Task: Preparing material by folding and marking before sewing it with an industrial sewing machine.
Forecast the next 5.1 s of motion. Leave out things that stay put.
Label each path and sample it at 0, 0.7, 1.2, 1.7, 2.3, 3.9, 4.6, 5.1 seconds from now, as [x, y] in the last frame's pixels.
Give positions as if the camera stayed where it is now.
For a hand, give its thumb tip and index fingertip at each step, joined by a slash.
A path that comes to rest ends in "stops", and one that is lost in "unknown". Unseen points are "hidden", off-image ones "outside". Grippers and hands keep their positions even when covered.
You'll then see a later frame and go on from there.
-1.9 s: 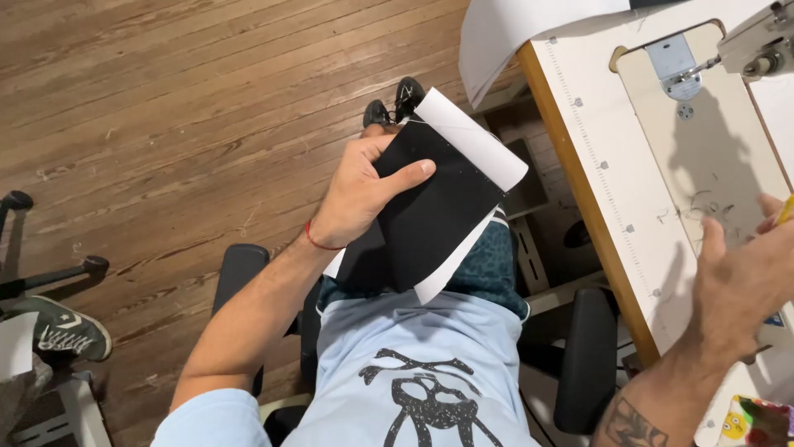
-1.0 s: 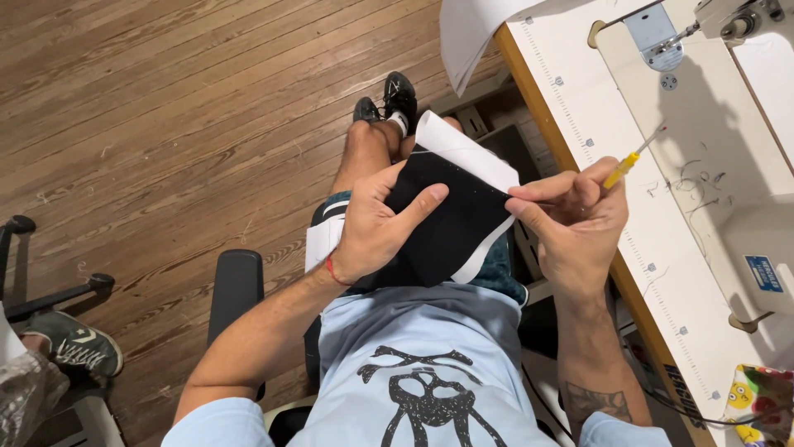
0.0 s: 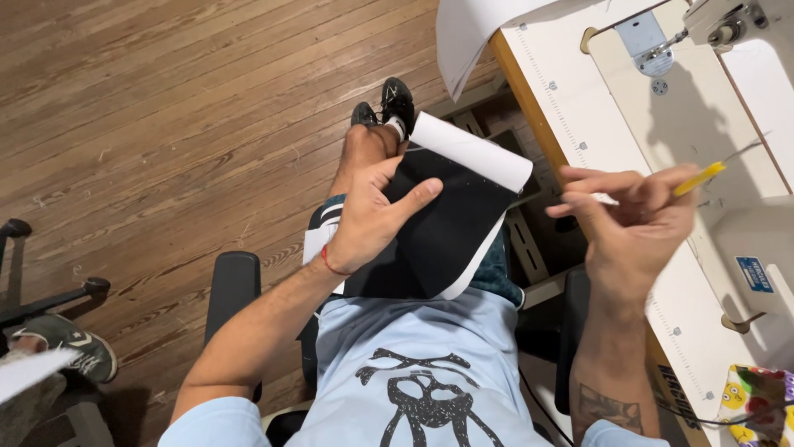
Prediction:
yellow seam ripper: [702, 178] [676, 179] [748, 134] [642, 137] [493, 159] [720, 154] hidden hidden
black and white fabric strip: [449, 223] [450, 221] [443, 222] [429, 225] [404, 227] [431, 251] [574, 209] [537, 209]
left hand: [439, 180]/[436, 182] [440, 196]/[438, 188] [425, 189]/[424, 190] [430, 192]/[429, 167] [410, 177]/[421, 187] [409, 218]/[417, 210] [425, 245]/[420, 230] [398, 248]/[400, 235]
right hand: [575, 187]/[642, 201] [577, 187]/[619, 189] [691, 166]/[741, 156] [553, 172]/[587, 152] [415, 181]/[465, 180] [677, 171]/[705, 166] [730, 172]/[776, 204] [696, 170]/[690, 192]

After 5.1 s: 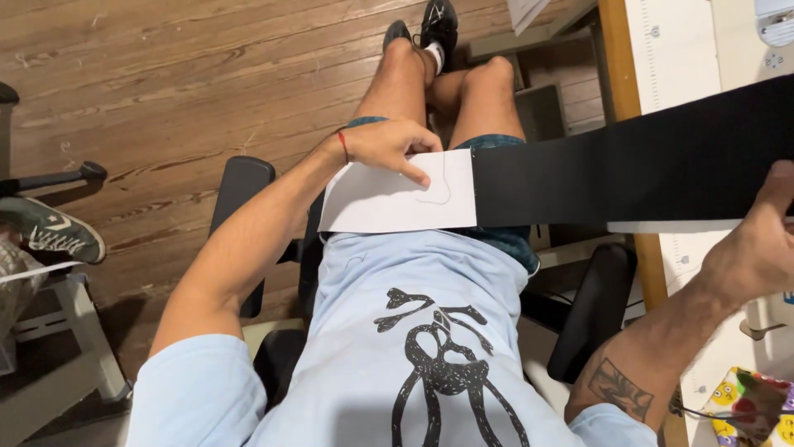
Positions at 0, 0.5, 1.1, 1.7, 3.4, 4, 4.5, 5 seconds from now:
yellow seam ripper: hidden hidden [575, 156] [611, 214] hidden [509, 158] hidden hidden
black and white fabric strip: [595, 174] [604, 182] [480, 231] [448, 152] [475, 181] [449, 146] [401, 157] [393, 266]
left hand: [430, 187]/[435, 173] [477, 170]/[470, 168] [476, 199]/[480, 185] [487, 218]/[491, 211] [441, 167]/[465, 150] [417, 169]/[424, 120] [379, 179]/[355, 133] [378, 245]/[378, 217]

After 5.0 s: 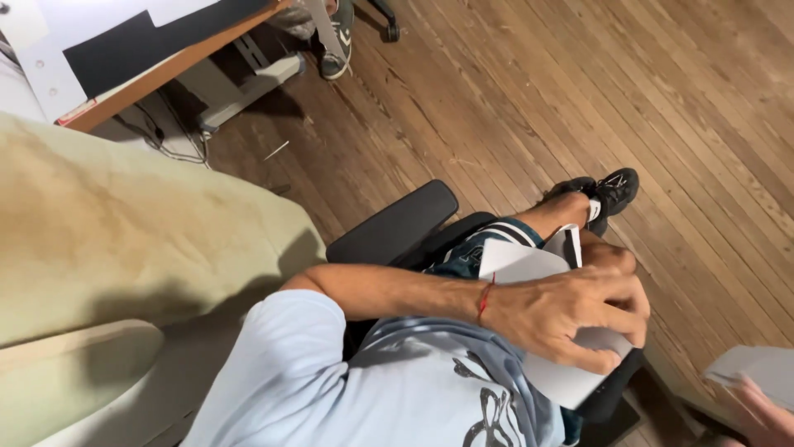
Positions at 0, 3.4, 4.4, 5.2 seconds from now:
black and white fabric strip: [571, 370] outside stops
left hand: [622, 363]/[634, 352] outside outside outside

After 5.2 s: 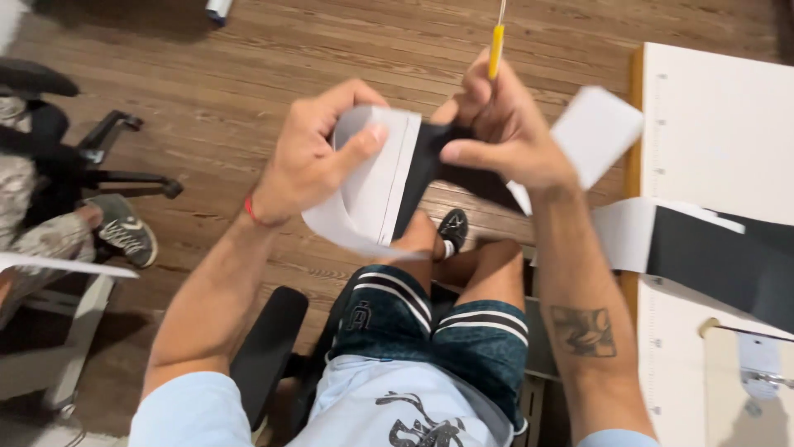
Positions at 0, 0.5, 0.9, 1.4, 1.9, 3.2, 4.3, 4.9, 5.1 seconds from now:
yellow seam ripper: [496, 47] [468, 242] [536, 327] [573, 363] [519, 330] outside [608, 418] [594, 410] [529, 436]
black and white fabric strip: [434, 161] [414, 337] [461, 407] [491, 446] outside [475, 443] outside outside [496, 419]
left hand: [383, 130]/[390, 121] [419, 316]/[398, 282] [436, 382]/[441, 357] [463, 430]/[470, 410] [469, 446]/[463, 428] [475, 446]/[470, 431] [491, 445]/[490, 431] [480, 439]/[486, 420] [472, 425]/[477, 407]
right hand: [445, 149]/[472, 99] [404, 298]/[451, 275] [456, 371]/[513, 363] [485, 411]/[545, 392] [459, 414]/[500, 361] outside [527, 438]/[569, 432] [560, 437]/[561, 430] outside/[529, 445]

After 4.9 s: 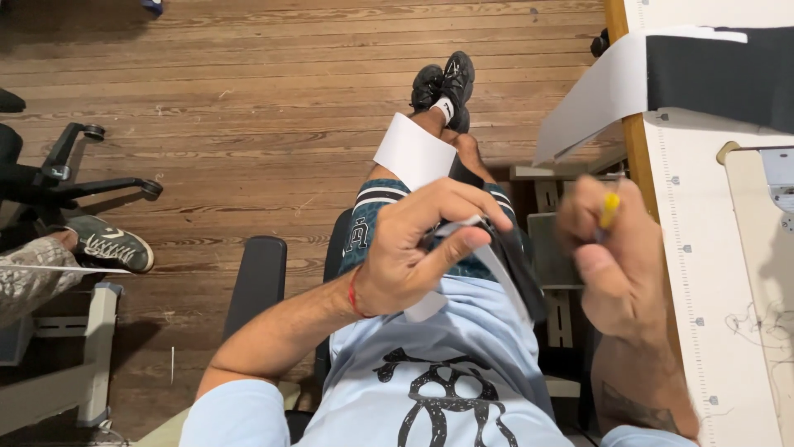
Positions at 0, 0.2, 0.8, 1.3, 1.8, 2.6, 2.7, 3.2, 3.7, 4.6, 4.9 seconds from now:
yellow seam ripper: [609, 209] [544, 255] [530, 267] [531, 269] [511, 247] [566, 169] [579, 160] [609, 163] [570, 134] [522, 260] [511, 255]
black and white fabric strip: [502, 261] [496, 216] [505, 216] [509, 218] [508, 201] [489, 267] [491, 264] [498, 262] [513, 274] [493, 213] [496, 210]
left hand: [482, 238]/[489, 231] [470, 225]/[475, 217] [471, 229]/[477, 218] [472, 230]/[478, 218] [479, 231]/[489, 219] [489, 229]/[483, 210] [494, 231]/[454, 211] [487, 232]/[462, 265] [491, 247]/[495, 266] [466, 219]/[483, 232] [466, 222]/[476, 236]
right hand: [578, 253]/[578, 243] [548, 269]/[547, 271] [532, 274]/[567, 294] [534, 278]/[569, 299] [514, 268]/[539, 275] [495, 237]/[549, 209] [497, 225]/[552, 203] [514, 233]/[571, 205] [503, 226]/[549, 184] [520, 259]/[563, 292] [509, 255]/[550, 283]

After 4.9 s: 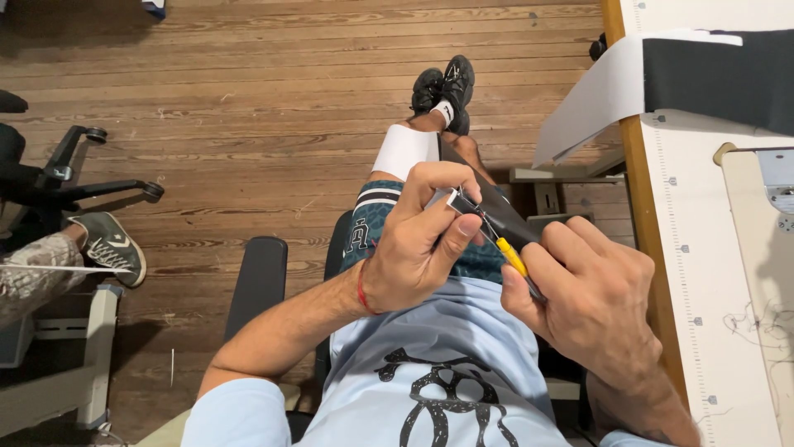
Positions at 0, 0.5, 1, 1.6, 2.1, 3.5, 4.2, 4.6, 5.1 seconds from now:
yellow seam ripper: [511, 256] [574, 218] [559, 183] [565, 181] [578, 181] [511, 246] [501, 232] [500, 227] [521, 241]
black and white fabric strip: [496, 211] [499, 229] [500, 282] [502, 272] [518, 280] [475, 199] [474, 197] [463, 192] [460, 187]
left hand: [467, 223]/[477, 237] [489, 243]/[501, 251] [492, 250]/[465, 262] [482, 241]/[463, 256] [490, 254]/[507, 267] [461, 205]/[460, 215] [459, 212]/[459, 215] [463, 210]/[458, 213] [442, 192]/[469, 208]
right hand: [509, 256]/[550, 284] [556, 229]/[544, 230] [496, 258]/[539, 225] [496, 239]/[543, 220] [500, 257]/[557, 219] [509, 251]/[550, 281] [499, 248]/[528, 257] [501, 246]/[527, 262] [522, 258]/[546, 284]

